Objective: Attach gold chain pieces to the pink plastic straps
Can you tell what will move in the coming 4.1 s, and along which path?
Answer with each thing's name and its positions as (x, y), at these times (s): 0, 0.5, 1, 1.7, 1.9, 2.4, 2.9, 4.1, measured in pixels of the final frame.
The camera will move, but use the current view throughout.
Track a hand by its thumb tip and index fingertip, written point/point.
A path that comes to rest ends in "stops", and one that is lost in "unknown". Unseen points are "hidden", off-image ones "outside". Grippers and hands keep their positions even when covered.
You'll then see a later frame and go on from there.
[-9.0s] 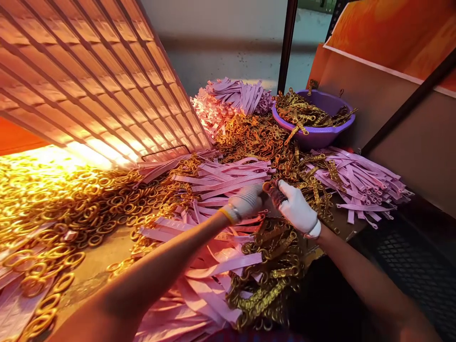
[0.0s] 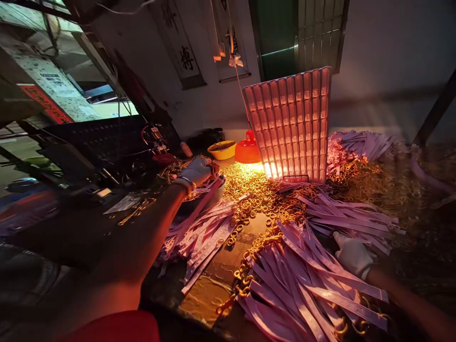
pink plastic strap: (209, 196) (241, 195) stops
handful of gold rings: hidden (298, 219) (347, 234) (351, 240) (352, 241) (358, 241) (353, 246) hidden
gold chain piece: hidden hidden (375, 227) (380, 220) (396, 222) (375, 234) (366, 246) (381, 240)
left hand: (212, 154)/(213, 158) (303, 205)/(301, 207) (356, 217)/(357, 219) unknown

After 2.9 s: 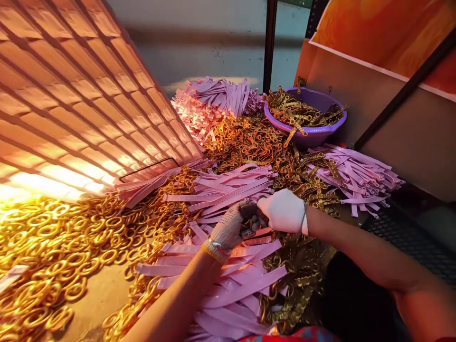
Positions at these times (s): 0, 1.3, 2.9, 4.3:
gold chain piece: (259, 215) (268, 195) (260, 219) (259, 225)
left hand: (259, 211)/(256, 213) (259, 220)/(269, 206) unknown
right hand: (267, 215)/(264, 210) (277, 198)/(274, 199) (269, 223)/(261, 220) (269, 230)/(266, 225)

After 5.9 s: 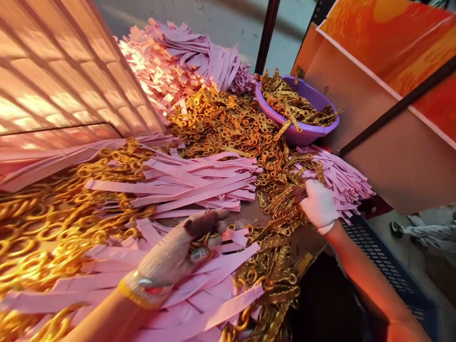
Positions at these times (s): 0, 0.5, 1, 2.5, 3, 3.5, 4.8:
handful of gold rings: (203, 245) (205, 241) (206, 241) (209, 248) (207, 251) (213, 247) hidden
gold chain piece: (291, 198) (276, 202) (267, 200) (239, 205) (224, 222) (229, 219) hidden
left hand: (217, 215)/(226, 218) (214, 218)/(228, 210) (215, 217)/(227, 214) (223, 222)/(234, 217) (229, 226)/(233, 230) (229, 222)/(230, 232) (245, 183)/(244, 185)
right hand: (294, 191)/(300, 190) (295, 184)/(291, 181) (281, 192)/(274, 183) (220, 214)/(221, 205) (224, 229)/(219, 225) (231, 229)/(233, 231) (266, 189)/(260, 188)

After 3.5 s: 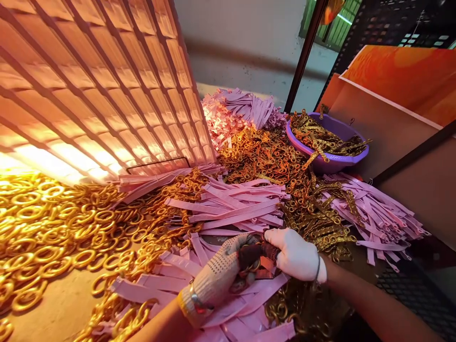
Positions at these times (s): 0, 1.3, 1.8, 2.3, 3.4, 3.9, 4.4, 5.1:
gold chain piece: hidden (290, 205) (267, 240) (269, 240) (273, 258) hidden hidden hidden
gold chain piece: hidden hidden hidden hidden hidden (314, 201) (281, 229) (280, 222)
few gold rings: hidden hidden hidden hidden hidden (234, 272) (255, 257) hidden
left hand: (263, 245)/(263, 257) (276, 209)/(275, 210) (274, 245)/(264, 257) (268, 248)/(262, 263) unknown
right hand: (263, 254)/(264, 256) (295, 216)/(289, 214) (275, 249)/(268, 248) (276, 254)/(269, 252) (282, 285)/(276, 272) (312, 200)/(315, 196) (271, 244)/(264, 241) (269, 233)/(271, 227)

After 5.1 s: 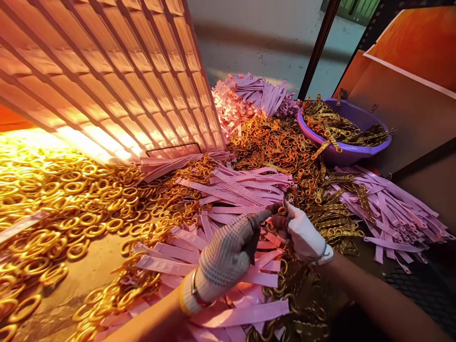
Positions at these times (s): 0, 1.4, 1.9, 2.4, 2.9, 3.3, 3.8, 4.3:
gold chain piece: hidden hidden (283, 218) (269, 231) (268, 232) (277, 223) (271, 242) hidden
few gold rings: hidden hidden (248, 243) (250, 249) (253, 255) (255, 260) hidden hidden
left hand: (264, 237)/(268, 214) (285, 208)/(287, 207) (266, 222)/(262, 232) (272, 243)/(269, 249) (273, 238)/(266, 247) (275, 232)/(267, 245) (262, 251)/(257, 257) unknown

